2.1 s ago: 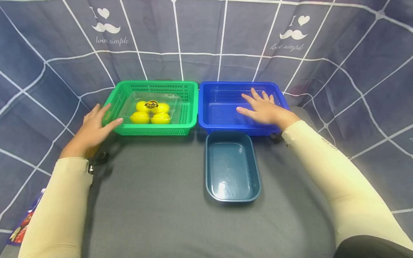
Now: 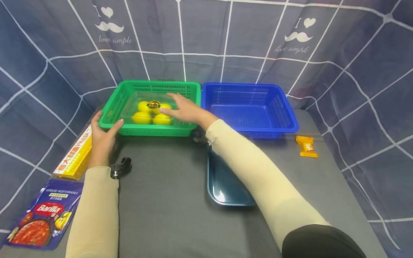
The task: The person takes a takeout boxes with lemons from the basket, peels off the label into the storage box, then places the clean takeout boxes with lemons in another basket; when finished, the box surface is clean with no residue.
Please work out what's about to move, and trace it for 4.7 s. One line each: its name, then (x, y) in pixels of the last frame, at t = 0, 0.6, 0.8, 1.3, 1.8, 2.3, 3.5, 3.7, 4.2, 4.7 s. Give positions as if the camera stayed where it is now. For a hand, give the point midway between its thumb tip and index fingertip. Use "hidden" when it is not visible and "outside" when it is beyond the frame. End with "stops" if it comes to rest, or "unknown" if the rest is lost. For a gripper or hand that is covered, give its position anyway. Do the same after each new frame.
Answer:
right hand: (160, 100) (164, 100) (167, 101) (168, 105) (169, 106) (167, 106) (167, 108) (167, 107) stops

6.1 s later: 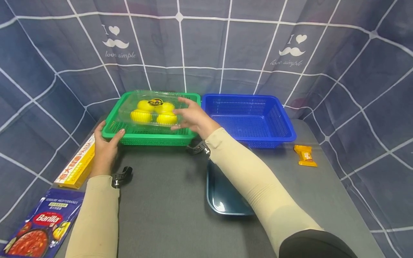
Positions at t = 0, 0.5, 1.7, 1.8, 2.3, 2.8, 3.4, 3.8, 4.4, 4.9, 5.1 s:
clear plastic box of lemons: (154, 110) (153, 108) (152, 119) (152, 120) (151, 129) (150, 138) (153, 152) (156, 158) (162, 161) (162, 168) (164, 169)
right hand: (172, 104) (172, 102) (175, 111) (174, 112) (175, 121) (177, 129) (182, 142) (184, 148) (189, 153) (189, 159) (190, 160)

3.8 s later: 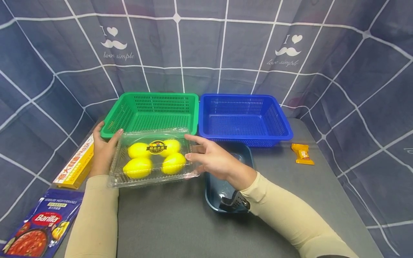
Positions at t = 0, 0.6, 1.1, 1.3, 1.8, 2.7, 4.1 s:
clear plastic box of lemons: (155, 157) (161, 160) (161, 167) stops
right hand: (182, 147) (187, 152) (187, 158) (188, 159) (186, 160) (184, 163) (183, 162)

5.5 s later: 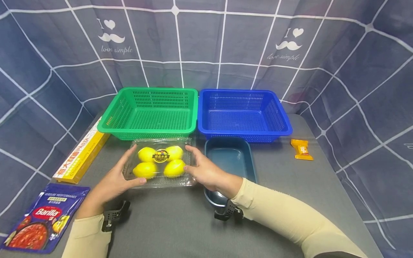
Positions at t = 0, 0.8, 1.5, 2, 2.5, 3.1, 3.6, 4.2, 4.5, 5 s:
right hand: (182, 158) (182, 158) (182, 158) (186, 161) (214, 139) (260, 130) (268, 133) stops

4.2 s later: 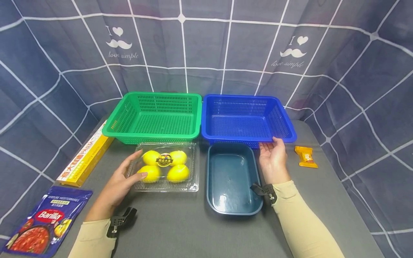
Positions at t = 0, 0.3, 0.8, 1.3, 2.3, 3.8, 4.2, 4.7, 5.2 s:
clear plastic box of lemons: (165, 167) (164, 167) (164, 167) (164, 168) (160, 171) (189, 128) (210, 120) (227, 112) (241, 118)
left hand: (141, 163) (141, 163) (141, 163) (140, 163) (129, 162) (154, 115) (178, 105) (201, 95) (220, 100)

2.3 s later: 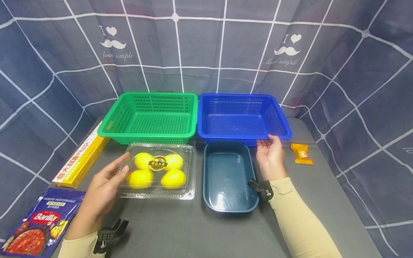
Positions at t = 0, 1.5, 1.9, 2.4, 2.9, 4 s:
clear plastic box of lemons: (157, 171) (185, 128) (205, 119) (223, 111) (236, 116) (238, 122)
left hand: (125, 162) (149, 115) (173, 104) (197, 95) (215, 99) (219, 107)

